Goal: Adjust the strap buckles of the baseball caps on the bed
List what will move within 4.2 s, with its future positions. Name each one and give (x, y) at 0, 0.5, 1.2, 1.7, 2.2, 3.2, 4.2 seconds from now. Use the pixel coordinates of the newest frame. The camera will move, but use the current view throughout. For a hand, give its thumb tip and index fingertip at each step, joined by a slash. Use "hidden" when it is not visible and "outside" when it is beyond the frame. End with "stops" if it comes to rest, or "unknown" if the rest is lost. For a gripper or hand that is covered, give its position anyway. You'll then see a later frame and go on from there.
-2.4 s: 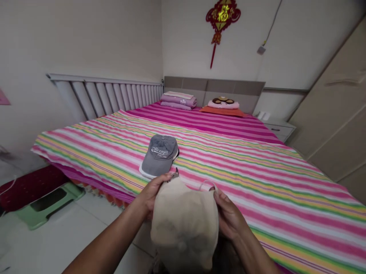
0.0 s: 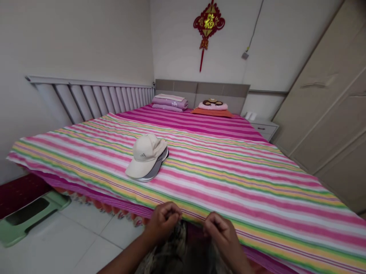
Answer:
beige baseball cap: (147, 155) (147, 155) (147, 155) (147, 154) (162, 150) (195, 225) (190, 259)
left hand: (178, 216)/(180, 217) (178, 181)/(179, 208) (158, 180)/(158, 186) (132, 170)/(129, 175) (156, 186)/(153, 170) (166, 196)/(176, 185) (184, 207)/(180, 203)
right hand: (205, 220)/(208, 233) (267, 193)/(236, 198) (194, 214)/(195, 212) (188, 221)/(189, 227) (193, 199)/(184, 199) (231, 213)/(218, 204) (235, 227)/(227, 229)

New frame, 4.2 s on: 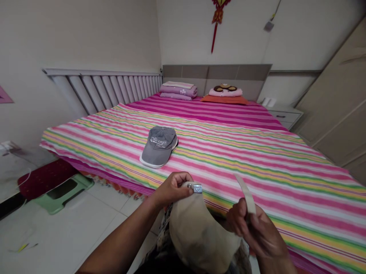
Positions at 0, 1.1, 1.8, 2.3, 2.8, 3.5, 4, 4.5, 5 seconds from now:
beige baseball cap: (201, 237) (196, 242) (194, 243) (195, 236) (197, 230) (202, 234) (200, 234) (200, 237) (199, 239)
left hand: (195, 192)/(191, 188) (198, 208)/(202, 188) (199, 196)/(196, 187) (194, 191)/(198, 182) (201, 195)/(200, 183) (208, 209)/(207, 192) (207, 205)/(206, 189) (208, 209)/(209, 194) (209, 210)/(211, 195)
right hand: (250, 213)/(241, 215) (236, 203)/(229, 201) (234, 202)/(224, 203) (226, 198)/(227, 210) (218, 195)/(222, 208) (212, 195)/(217, 210) (211, 199)/(215, 210) stops

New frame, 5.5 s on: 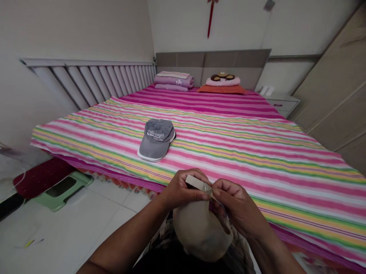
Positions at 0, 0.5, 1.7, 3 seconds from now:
beige baseball cap: (201, 229) (201, 228) (207, 225) (210, 218)
left hand: (209, 200)/(210, 185) (209, 198)/(209, 183) (203, 176)/(211, 185) (205, 183)/(202, 186)
right hand: (212, 188)/(214, 197) (211, 190)/(213, 196) (214, 191)/(223, 190) (216, 181)/(222, 191)

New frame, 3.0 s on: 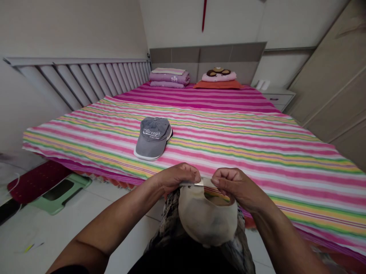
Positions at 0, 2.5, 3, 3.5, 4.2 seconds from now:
beige baseball cap: (207, 215) hidden hidden (230, 184) (283, 151)

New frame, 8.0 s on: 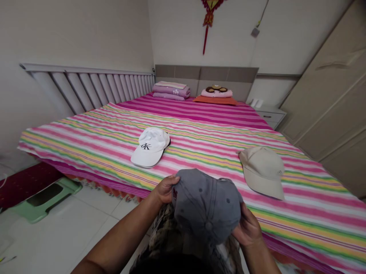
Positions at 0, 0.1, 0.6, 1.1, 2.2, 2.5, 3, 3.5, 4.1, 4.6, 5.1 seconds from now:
gray baseball cap with white lettering: (206, 205) (207, 207) (206, 233) (206, 244) (204, 240) (203, 240) (203, 241) (200, 239) (201, 238) (201, 235) (201, 234)
left hand: (181, 179)/(186, 171) (181, 179)/(185, 171) (190, 194)/(195, 190) (205, 200)/(210, 198) (206, 196)/(207, 195) (204, 197)/(204, 193) (204, 197)/(203, 194) (204, 198)/(202, 194) (207, 196)/(202, 199) (200, 194)/(195, 197) (201, 196)/(197, 199)
right hand: (240, 203)/(229, 201) (240, 203)/(231, 198) (250, 221)/(230, 209) (249, 209)/(241, 218) (218, 191)/(217, 199) (213, 198)/(213, 205) (209, 201)/(212, 209) (208, 200)/(210, 193) (206, 205)/(205, 197) (208, 205)/(208, 202) (208, 206)/(206, 202)

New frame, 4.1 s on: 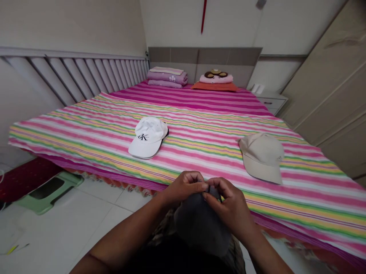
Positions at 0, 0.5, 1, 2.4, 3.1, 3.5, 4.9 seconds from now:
left hand: (207, 184)/(201, 187) (200, 182)/(195, 186) (201, 185)/(196, 187) (214, 193)/(208, 194) (209, 194)/(205, 192) (211, 194)/(207, 194) (211, 197)/(209, 197)
right hand: (206, 192)/(205, 185) (208, 193)/(208, 190) (208, 194)/(206, 190) (220, 180)/(221, 185) (213, 189)/(219, 194) (212, 192)/(220, 199) (214, 196)/(221, 200)

